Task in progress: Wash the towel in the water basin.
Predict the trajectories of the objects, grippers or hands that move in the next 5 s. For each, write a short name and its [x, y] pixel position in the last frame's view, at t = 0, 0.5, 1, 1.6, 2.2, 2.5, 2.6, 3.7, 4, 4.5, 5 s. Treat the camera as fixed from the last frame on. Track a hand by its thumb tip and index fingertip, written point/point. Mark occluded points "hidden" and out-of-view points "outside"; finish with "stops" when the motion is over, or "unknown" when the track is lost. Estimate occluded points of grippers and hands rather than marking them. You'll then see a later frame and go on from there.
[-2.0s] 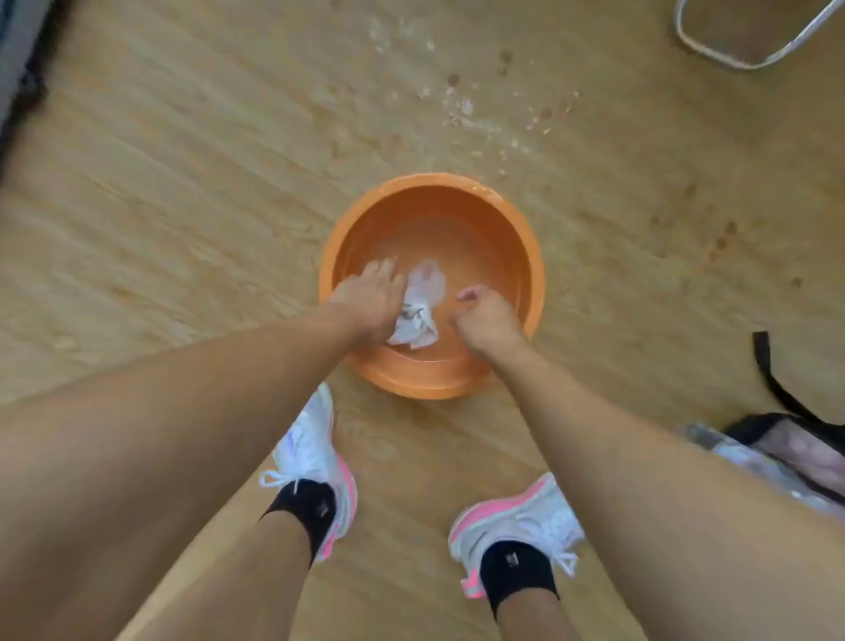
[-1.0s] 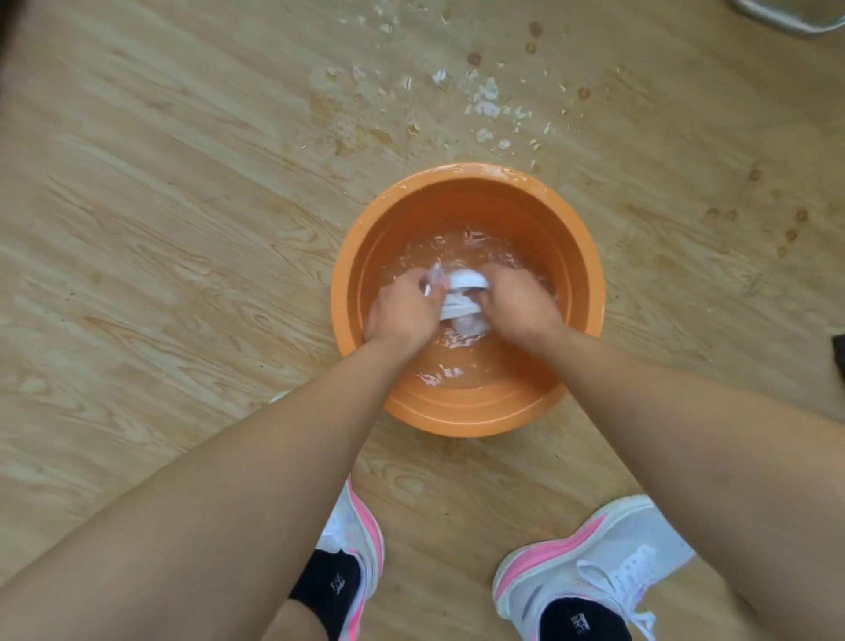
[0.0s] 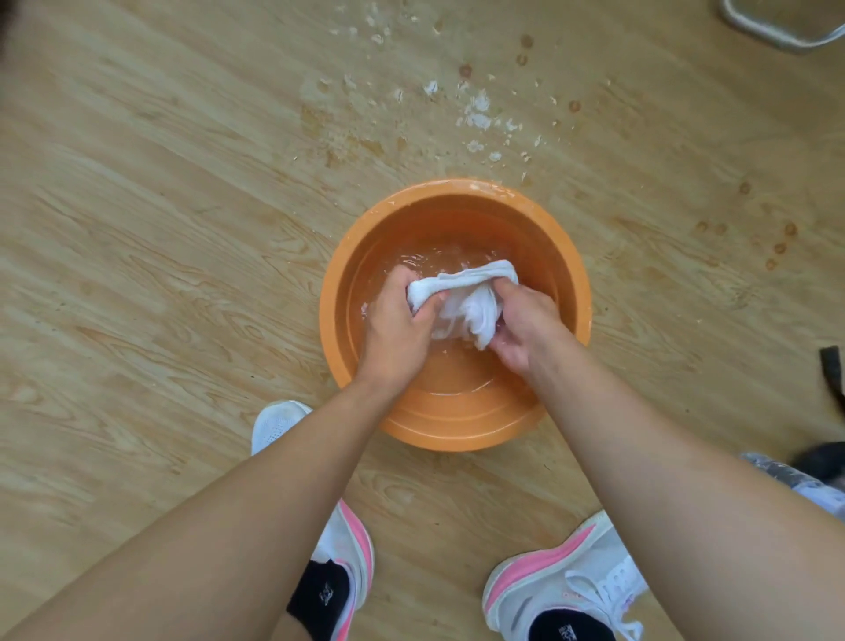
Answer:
small white towel: [462, 293] [439, 284] [446, 321] [451, 320] [442, 331] [460, 305] [452, 285] [454, 290] [455, 291] [456, 308] [462, 346]
left hand: [432, 293]/[417, 301] [428, 272]/[432, 279] [419, 301]/[420, 305] [422, 266]/[447, 299] [419, 259]/[451, 301] [463, 276]/[460, 301] [442, 280]/[417, 276] [461, 309]/[470, 345] [420, 295]/[418, 298] [436, 316]/[445, 350] [449, 283]/[441, 304]
right hand: [491, 282]/[482, 282] [436, 281]/[439, 292] [464, 269]/[463, 278] [434, 258]/[429, 275] [440, 273]/[451, 299] [461, 246]/[464, 280] [472, 244]/[472, 279] [463, 279]/[471, 298] [439, 293]/[456, 315] [464, 285]/[466, 288] [472, 274]/[493, 288]

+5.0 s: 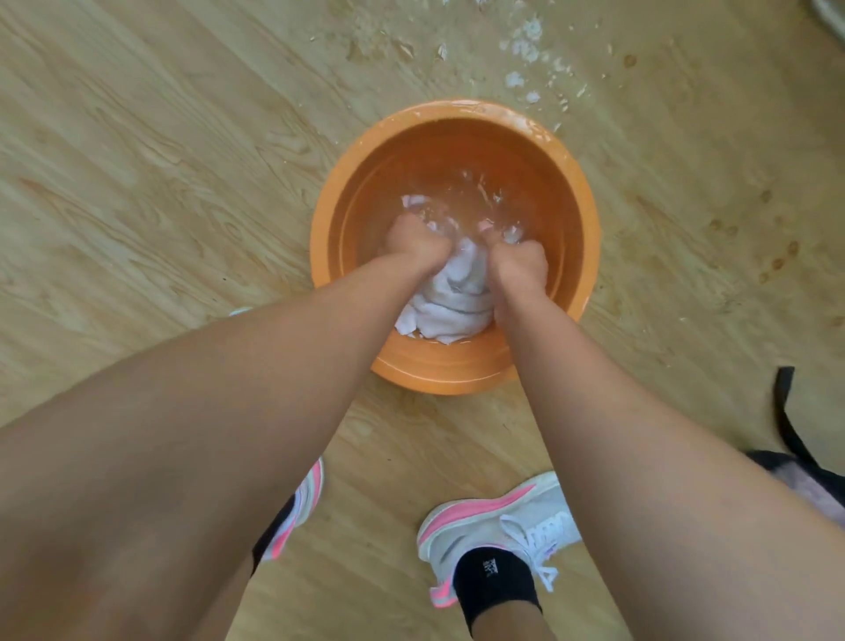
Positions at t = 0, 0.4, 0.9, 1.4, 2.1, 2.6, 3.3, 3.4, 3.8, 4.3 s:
small white towel: [453, 293] [457, 281] [442, 256] [448, 279] [445, 267] [459, 223] [450, 255] [453, 254] [464, 241] [444, 229]
left hand: [455, 224]/[441, 245] [446, 254]/[430, 271] [420, 212]/[427, 226] [446, 212]/[455, 256] [421, 218]/[439, 235] [395, 227]/[407, 212] [424, 275]/[414, 237] [437, 278]/[420, 241] [424, 244]/[410, 239] [430, 220]/[422, 223]
right hand: [481, 219]/[497, 241] [514, 206]/[501, 220] [457, 222]/[449, 233] [465, 226]/[462, 245] [434, 208]/[433, 219] [517, 248]/[499, 218] [484, 282]/[491, 254] [485, 292]/[497, 248] [499, 251]/[505, 259] [461, 227]/[458, 217]

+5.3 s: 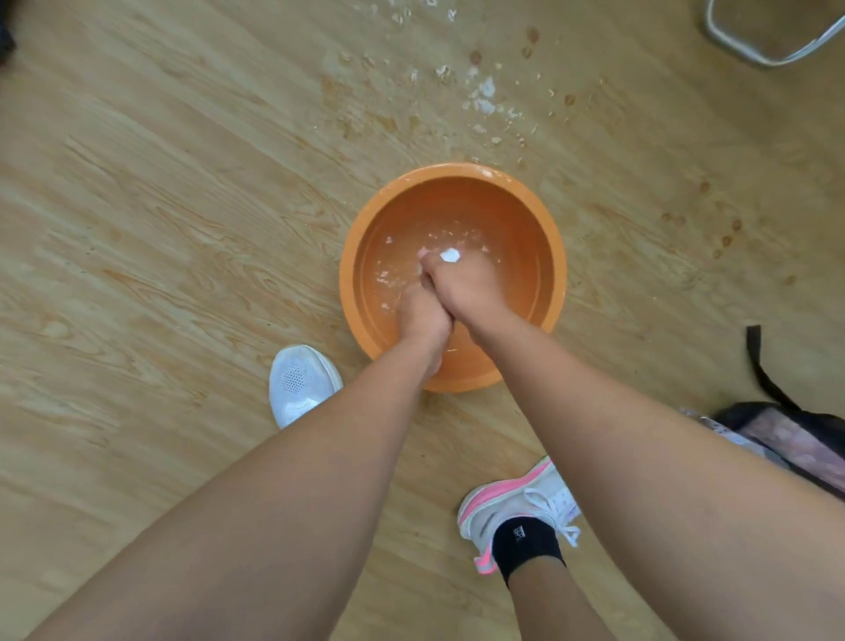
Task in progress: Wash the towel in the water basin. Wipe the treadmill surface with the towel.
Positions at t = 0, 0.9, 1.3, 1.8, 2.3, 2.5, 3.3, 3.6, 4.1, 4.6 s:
small white towel: [449, 259] [476, 266] hidden hidden hidden hidden hidden hidden hidden hidden
left hand: [428, 266]/[453, 292] [387, 234]/[370, 256] unknown
right hand: [420, 247]/[431, 273] [583, 221]/[580, 228] unknown

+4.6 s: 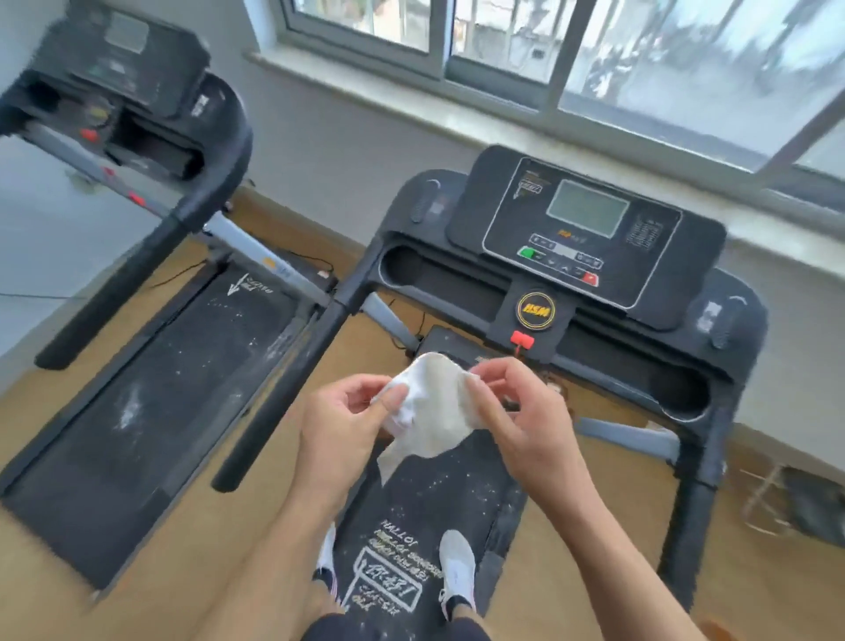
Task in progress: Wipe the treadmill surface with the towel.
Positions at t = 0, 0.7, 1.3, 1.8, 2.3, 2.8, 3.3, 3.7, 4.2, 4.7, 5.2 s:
small white towel: [430, 408] [387, 398] [488, 449] [594, 456] [491, 501] [482, 491] [506, 473] [498, 491] [499, 492] [486, 484] [482, 482]
left hand: [406, 387]/[405, 385] [391, 382]/[410, 309] [465, 383]/[477, 348] [637, 254]/[631, 253] [476, 428]/[492, 434] [463, 451]/[479, 418] [492, 502]/[478, 501] [471, 473]/[474, 486] [463, 421]/[462, 432] [484, 431]/[456, 416] [480, 441]/[474, 396]
right hand: [476, 381]/[472, 382] [435, 388]/[438, 379] [596, 452]/[593, 442] [565, 464]/[539, 428] [527, 468]/[499, 440] [541, 470]/[514, 457] [546, 484]/[519, 437] [544, 467]/[512, 446] [530, 459]/[520, 430] [538, 458]/[529, 437] [543, 443]/[526, 436]

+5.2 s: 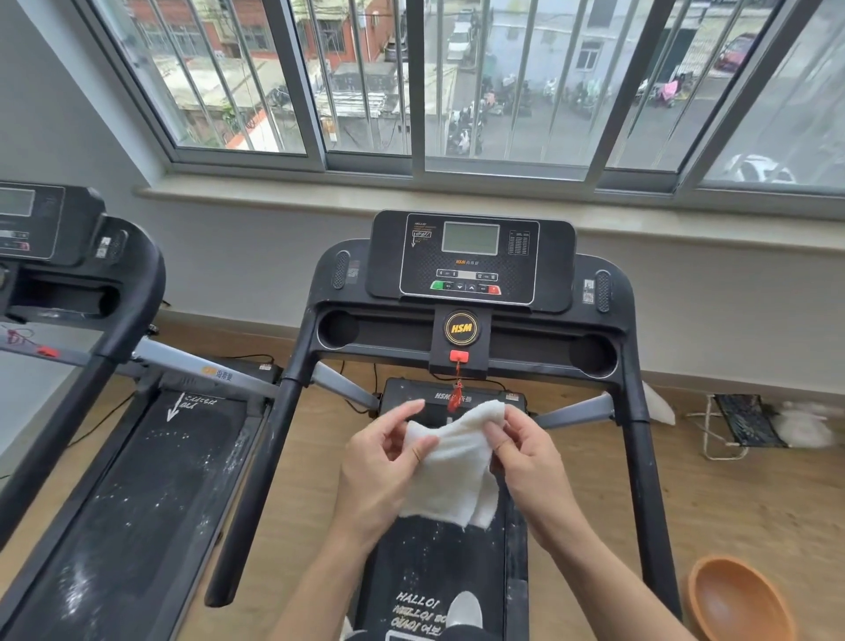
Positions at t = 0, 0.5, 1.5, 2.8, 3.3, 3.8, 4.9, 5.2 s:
small white towel: [452, 469] [460, 456] [439, 461] [418, 507] [418, 486] [402, 459] [405, 494] [420, 434]
left hand: [437, 435]/[422, 402] [431, 444]/[420, 442] [427, 433]/[405, 404] [401, 496]/[398, 494] [381, 515]/[385, 512] [381, 485]/[375, 469] stops
right hand: [488, 420]/[473, 420] [493, 416]/[481, 420] [466, 443]/[486, 405] [422, 506]/[422, 498] [424, 488]/[419, 487] [410, 478]/[408, 468] [397, 524]/[395, 493] [406, 452]/[412, 428]

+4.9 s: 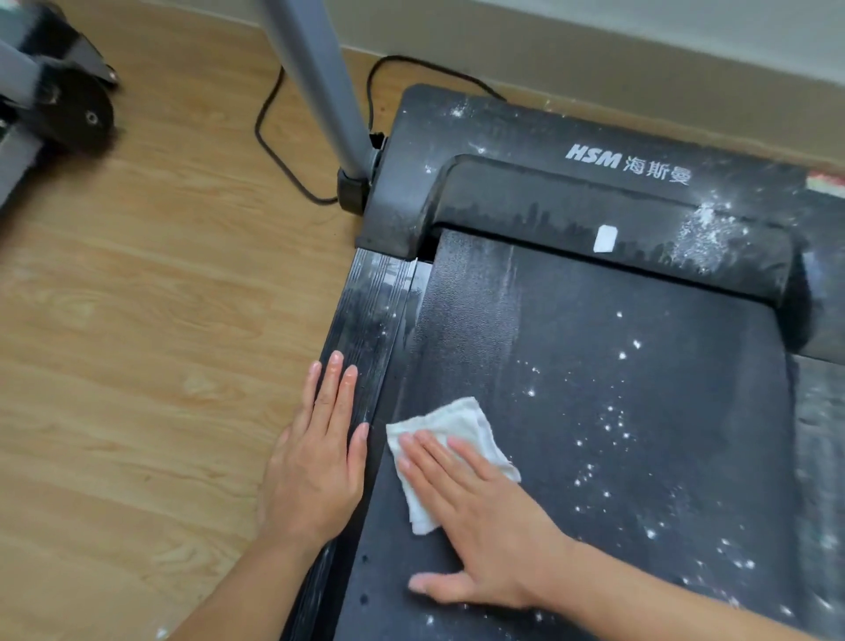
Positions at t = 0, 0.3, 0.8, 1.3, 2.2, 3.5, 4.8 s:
small white towel: [446, 459] [509, 272] [501, 507] [575, 348] [637, 500] [730, 538] [741, 423]
left hand: [362, 422]/[349, 367] [364, 423]/[351, 368] [362, 423]/[349, 369] [368, 411]/[347, 363] [379, 393]/[344, 347] [384, 394]/[350, 349] [384, 395]/[350, 349]
right hand: [413, 565]/[411, 451] [458, 322]/[479, 252] [489, 599]/[466, 499] [514, 409]/[544, 324] [591, 583]/[596, 480] [644, 586]/[692, 498] [653, 456]/[712, 384]

